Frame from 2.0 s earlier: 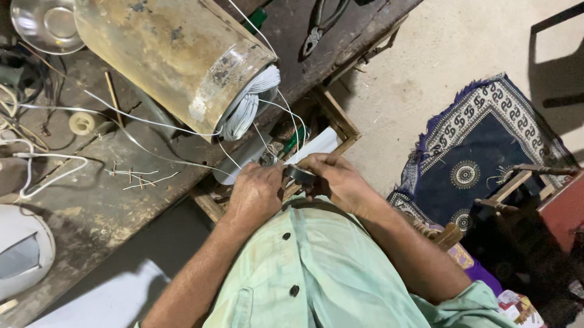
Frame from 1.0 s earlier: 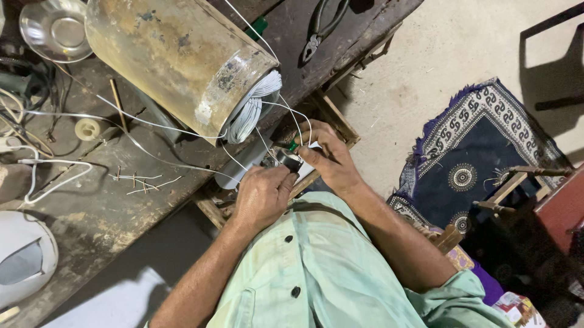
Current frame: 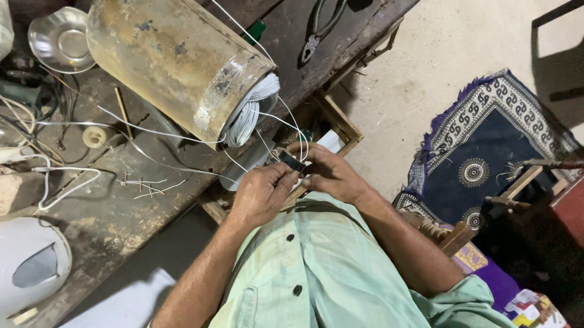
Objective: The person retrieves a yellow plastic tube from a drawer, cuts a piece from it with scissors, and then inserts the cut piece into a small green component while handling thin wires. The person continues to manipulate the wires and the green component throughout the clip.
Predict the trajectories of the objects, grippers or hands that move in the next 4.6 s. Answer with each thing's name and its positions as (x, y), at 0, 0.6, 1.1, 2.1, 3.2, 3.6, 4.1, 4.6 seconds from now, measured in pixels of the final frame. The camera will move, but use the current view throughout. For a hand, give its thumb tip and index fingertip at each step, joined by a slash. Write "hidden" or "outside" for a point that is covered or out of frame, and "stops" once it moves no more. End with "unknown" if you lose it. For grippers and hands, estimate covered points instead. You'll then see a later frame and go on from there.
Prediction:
black electrical tape roll: (293, 162) (313, 162) (312, 165) (309, 171) (275, 165) (277, 167) (301, 179) (308, 188)
left hand: (295, 177)/(293, 175) (291, 179)/(292, 168) (289, 183)/(283, 187) (298, 180)/(301, 151) (277, 197)/(279, 192) (292, 183)/(285, 190) (288, 181)/(283, 187) (291, 179)/(291, 177)
right hand: (304, 185)/(291, 153) (328, 175)/(309, 151) (279, 168)/(306, 159) (313, 183)/(314, 174) (287, 157)/(281, 150) (278, 159)/(277, 156) (300, 171)/(287, 168) (312, 182)/(299, 173)

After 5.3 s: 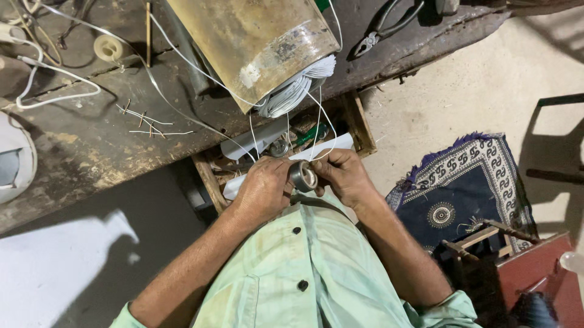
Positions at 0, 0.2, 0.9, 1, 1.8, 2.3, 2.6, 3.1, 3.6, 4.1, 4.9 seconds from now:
black electrical tape roll: (303, 176) (302, 175) (316, 179) (314, 178) (319, 171) (296, 155) (305, 164) (316, 170) (319, 165) (321, 160) (321, 167)
left hand: (285, 192)/(294, 163) (284, 186)/(291, 166) (290, 177)/(302, 167) (302, 176)/(303, 170) (305, 171)/(301, 171) (300, 176)/(297, 168) (302, 174)/(296, 175) (290, 175)/(294, 164) (296, 176)/(300, 167) (226, 176)/(232, 168) (314, 160)/(317, 144)
right hand: (315, 162)/(309, 165) (314, 160)/(308, 158) (325, 167)/(313, 165) (322, 177)/(315, 169) (318, 162)/(305, 159) (331, 174)/(312, 167) (299, 151)/(291, 141) (316, 151)/(310, 159) (299, 150)/(289, 146) (333, 146)/(306, 145) (319, 157)/(307, 155)

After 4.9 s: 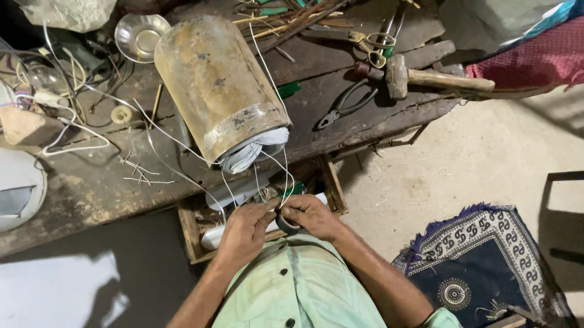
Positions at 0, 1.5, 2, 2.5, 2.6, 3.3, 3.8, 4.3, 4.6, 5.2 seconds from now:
black electrical tape roll: (287, 221) (301, 145) (297, 120) stops
white wire loop with taped splice: (276, 210) (269, 215) (262, 215) (261, 213) (261, 213) (261, 213) (261, 213) (268, 214) (278, 212) (301, 194)
left hand: (272, 214)/(277, 199) (273, 217)/(265, 209) (224, 199)/(215, 195) (241, 200)/(238, 191) (241, 201)/(238, 194) (226, 201)/(226, 197) (229, 207)/(233, 210) (249, 201)/(249, 196) (300, 167)/(292, 158) (289, 148)/(288, 147)
right hand: (285, 212)/(275, 210) (303, 143)/(305, 133) (288, 170)/(293, 157) (319, 193)/(324, 186) (334, 199)/(339, 193) (315, 319)/(317, 316) (320, 223)/(326, 216) (291, 190)/(291, 177) (297, 191)/(295, 172) (305, 162)/(297, 159)

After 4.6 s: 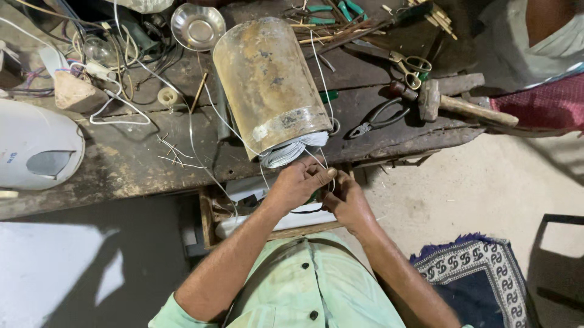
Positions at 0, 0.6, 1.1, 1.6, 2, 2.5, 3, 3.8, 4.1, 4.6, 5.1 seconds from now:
white wire loop with taped splice: (306, 210) (330, 197) (325, 192) (314, 200) (309, 202) (308, 204) stops
left hand: (334, 171)/(324, 161) (325, 152)/(322, 150) (310, 151)/(314, 157) (300, 182)/(297, 186) (268, 188)/(269, 182) (272, 202)/(279, 198) (274, 206)/(281, 207) (258, 193)/(262, 194) (236, 187)/(240, 189) (249, 223)/(250, 224) (274, 237)/(274, 233)
right hand: (322, 193)/(322, 175) (333, 167)/(323, 164) (324, 169)/(318, 148) (320, 171)/(327, 148) (322, 171)/(328, 155) (322, 169)/(322, 156) (330, 167)/(325, 163) (356, 177)/(346, 180) (348, 207)/(344, 207) (317, 255)/(320, 253) (315, 268)/(317, 265)

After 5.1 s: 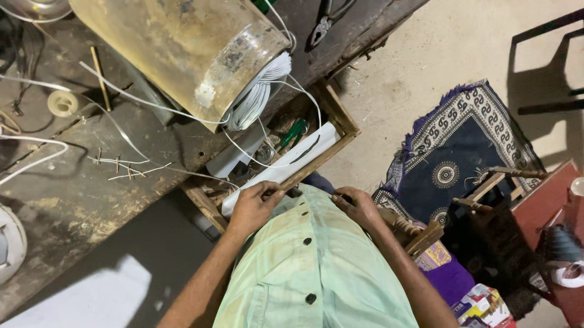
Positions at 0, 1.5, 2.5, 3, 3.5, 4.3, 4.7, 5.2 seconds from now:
long grey-white lead wire: (123, 135) (140, 152) (140, 152) (140, 152) (133, 147) (137, 142) (130, 133) (128, 131)
left hand: (282, 194)/(280, 189) (325, 147)/(319, 149) (263, 179)/(280, 160) (303, 174)/(301, 168) (241, 197)/(243, 192) (242, 197)/(247, 195) (252, 191)/(257, 192) (271, 176)/(276, 168)
right hand: (334, 199)/(334, 195) (371, 88)/(365, 84) (367, 104)/(360, 102) (353, 131)/(350, 128) (339, 151)/(338, 146) (342, 174)/(342, 167) (345, 188)/(346, 181) (347, 189)/(348, 180)

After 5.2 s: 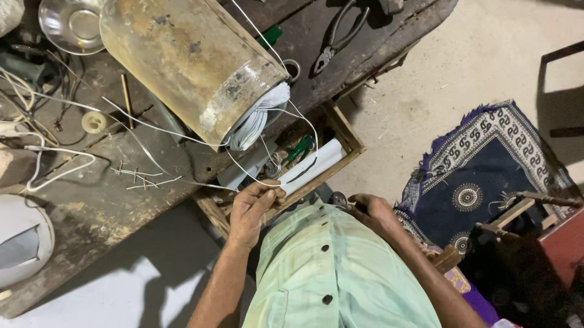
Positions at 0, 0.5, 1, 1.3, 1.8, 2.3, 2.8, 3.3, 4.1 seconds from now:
long grey-white lead wire: (144, 149) (148, 150) (186, 190) stops
wooden drawer: (276, 166) (276, 166) (276, 166) (277, 168) (278, 174) (293, 195) (300, 198) stops
left hand: (272, 192)/(278, 185) (274, 184)/(285, 187) (304, 198)/(290, 187) (308, 200)/(298, 190) (305, 211)/(304, 208) (333, 248)/(328, 245) (355, 271)/(348, 270) (331, 156)/(323, 147) (295, 170)/(292, 164)
right hand: (350, 208)/(352, 199) (357, 208)/(359, 203) (370, 177)/(371, 168) (349, 171)/(348, 156) (355, 176)/(354, 174) (381, 218)/(380, 211) (402, 236)/(399, 229) stops

